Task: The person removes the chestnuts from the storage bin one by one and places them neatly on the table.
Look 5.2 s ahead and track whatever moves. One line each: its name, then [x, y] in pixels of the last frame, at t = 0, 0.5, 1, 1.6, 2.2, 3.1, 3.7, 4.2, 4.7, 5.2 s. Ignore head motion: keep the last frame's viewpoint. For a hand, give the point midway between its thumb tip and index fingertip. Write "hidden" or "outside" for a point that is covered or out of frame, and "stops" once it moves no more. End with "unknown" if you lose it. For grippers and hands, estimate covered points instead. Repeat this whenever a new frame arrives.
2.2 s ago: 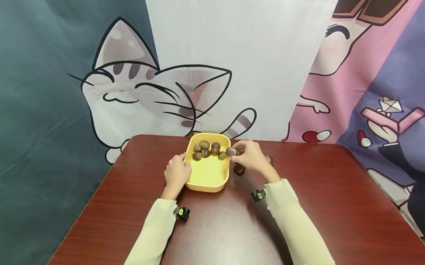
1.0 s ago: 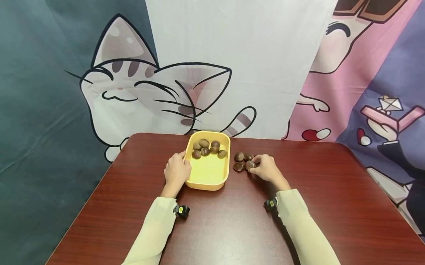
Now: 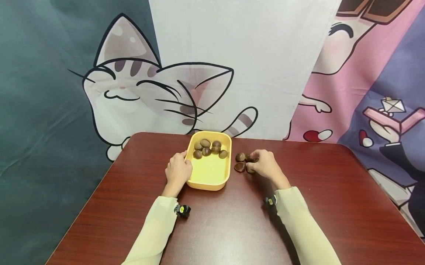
brown chestnut: [216, 150] [216, 150] [216, 150] [214, 149] [214, 150] [212, 147] [220, 143] [250, 156] [264, 169] [264, 171]
right hand: [248, 162] [224, 148] [214, 148] [217, 151] [217, 152] [209, 143] [219, 142] [251, 155] [266, 168] [266, 169]

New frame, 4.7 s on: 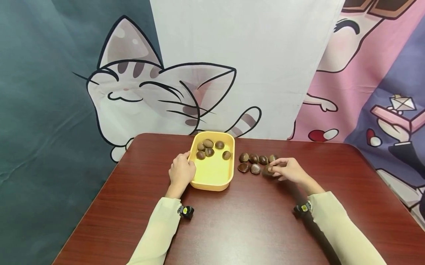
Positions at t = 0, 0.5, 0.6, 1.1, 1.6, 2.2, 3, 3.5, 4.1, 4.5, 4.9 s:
right hand: [270, 168] [269, 170] [270, 170] [270, 162] [234, 142] [215, 147] [214, 151] [215, 152] [218, 156] [216, 156] [222, 152]

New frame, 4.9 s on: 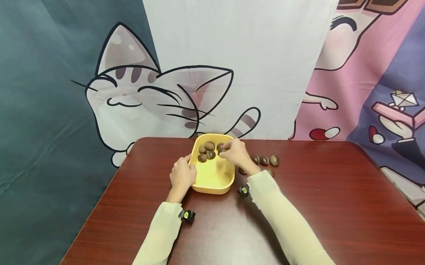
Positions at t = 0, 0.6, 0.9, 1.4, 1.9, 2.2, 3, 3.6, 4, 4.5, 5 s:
brown chestnut: [224, 151] [259, 158] [271, 161] [278, 168] [279, 170] stops
right hand: [222, 154] [258, 157] [270, 161] [279, 168] [279, 171] [279, 170] [230, 145] [213, 149] [209, 153] [209, 156] [208, 159]

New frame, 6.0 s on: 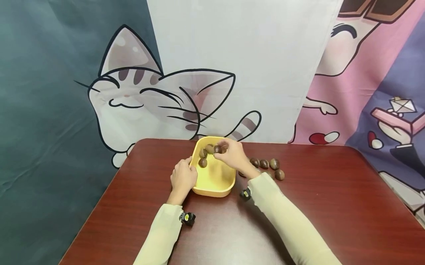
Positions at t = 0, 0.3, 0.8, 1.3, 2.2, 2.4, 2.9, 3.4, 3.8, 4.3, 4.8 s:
brown chestnut: [218, 149] [231, 157] [244, 170] [246, 182] [245, 185] stops
right hand: [216, 150] [230, 156] [244, 171] [246, 182] [245, 186] [245, 186] [227, 167] [209, 160] [204, 160] [202, 163] [200, 171]

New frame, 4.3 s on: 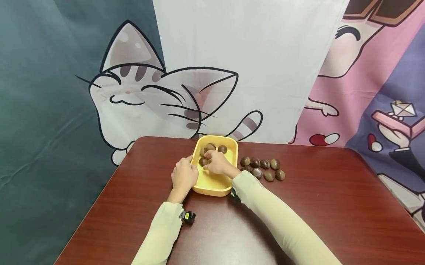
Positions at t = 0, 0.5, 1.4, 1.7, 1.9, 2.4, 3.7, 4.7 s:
brown chestnut: [204, 162] [201, 168] [203, 168] [210, 167] [216, 167] [235, 171] [259, 187] [260, 188]
right hand: [203, 162] [200, 170] [202, 170] [209, 170] [215, 169] [235, 173] [260, 188] [255, 175]

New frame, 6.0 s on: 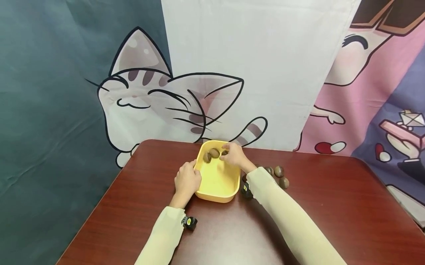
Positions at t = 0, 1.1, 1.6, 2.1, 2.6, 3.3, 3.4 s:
brown chestnut: [224, 154] [221, 155] [217, 159] [216, 161] [225, 158] [270, 180] [273, 184]
right hand: [220, 152] [221, 156] [216, 161] [216, 163] [224, 160] [269, 183] [272, 186]

